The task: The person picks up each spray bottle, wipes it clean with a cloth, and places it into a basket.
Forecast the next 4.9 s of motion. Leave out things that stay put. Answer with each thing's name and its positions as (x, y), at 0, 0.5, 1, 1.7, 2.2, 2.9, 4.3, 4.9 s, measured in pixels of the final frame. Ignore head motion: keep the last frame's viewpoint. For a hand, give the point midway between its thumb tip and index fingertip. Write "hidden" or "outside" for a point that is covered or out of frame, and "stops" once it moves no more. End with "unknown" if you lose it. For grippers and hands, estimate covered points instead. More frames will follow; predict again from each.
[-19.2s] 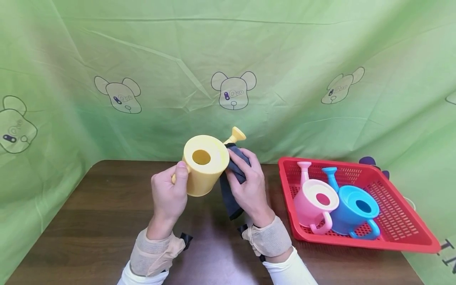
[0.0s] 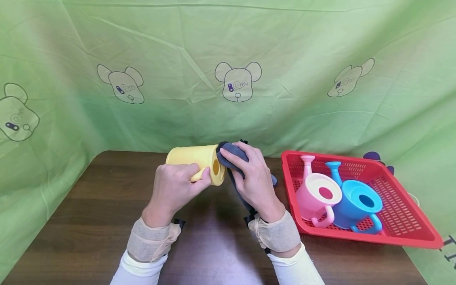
yellow watering can: (196, 158) (193, 160) (191, 160) (190, 156) (183, 152) (184, 152) (198, 165) (192, 171)
dark gray cloth: (232, 159) (228, 159) (220, 163) (219, 166) (220, 170) (229, 166) (232, 161) (243, 163)
left hand: (200, 180) (199, 179) (197, 177) (190, 173) (180, 169) (183, 172) (196, 181) (169, 179)
right hand: (229, 159) (226, 163) (219, 168) (218, 172) (218, 176) (227, 170) (228, 166) (239, 163)

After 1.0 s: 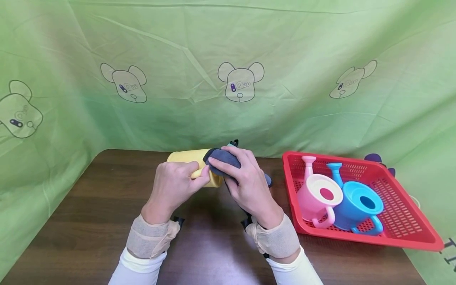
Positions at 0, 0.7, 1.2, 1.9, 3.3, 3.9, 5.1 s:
yellow watering can: (193, 159) (193, 156) (186, 152) (187, 151) (200, 164) (194, 170) hidden
dark gray cloth: (222, 162) (221, 166) (222, 169) (231, 165) (234, 161) (245, 163) (234, 173)
left hand: (200, 177) (193, 172) (182, 168) (185, 171) (198, 180) (171, 178) unknown
right hand: (221, 167) (220, 171) (220, 176) (229, 169) (230, 165) (241, 163) (233, 178)

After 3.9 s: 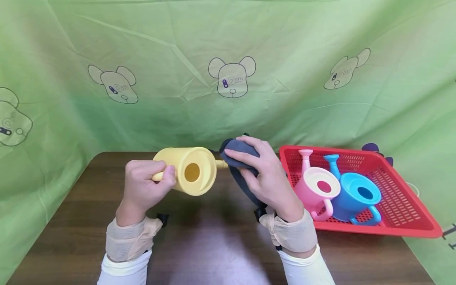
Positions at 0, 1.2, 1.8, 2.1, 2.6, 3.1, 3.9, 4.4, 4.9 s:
yellow watering can: (187, 169) hidden (184, 205) (189, 213) (205, 209) (207, 207) (197, 198) (210, 211) (203, 199)
dark gray cloth: (239, 160) (228, 171) (227, 176) (227, 177) (229, 174) (232, 173) (238, 175) (232, 175) (232, 177)
right hand: (235, 160) (227, 176) (222, 180) (222, 182) (226, 179) (231, 179) (234, 181) (229, 181) (230, 181)

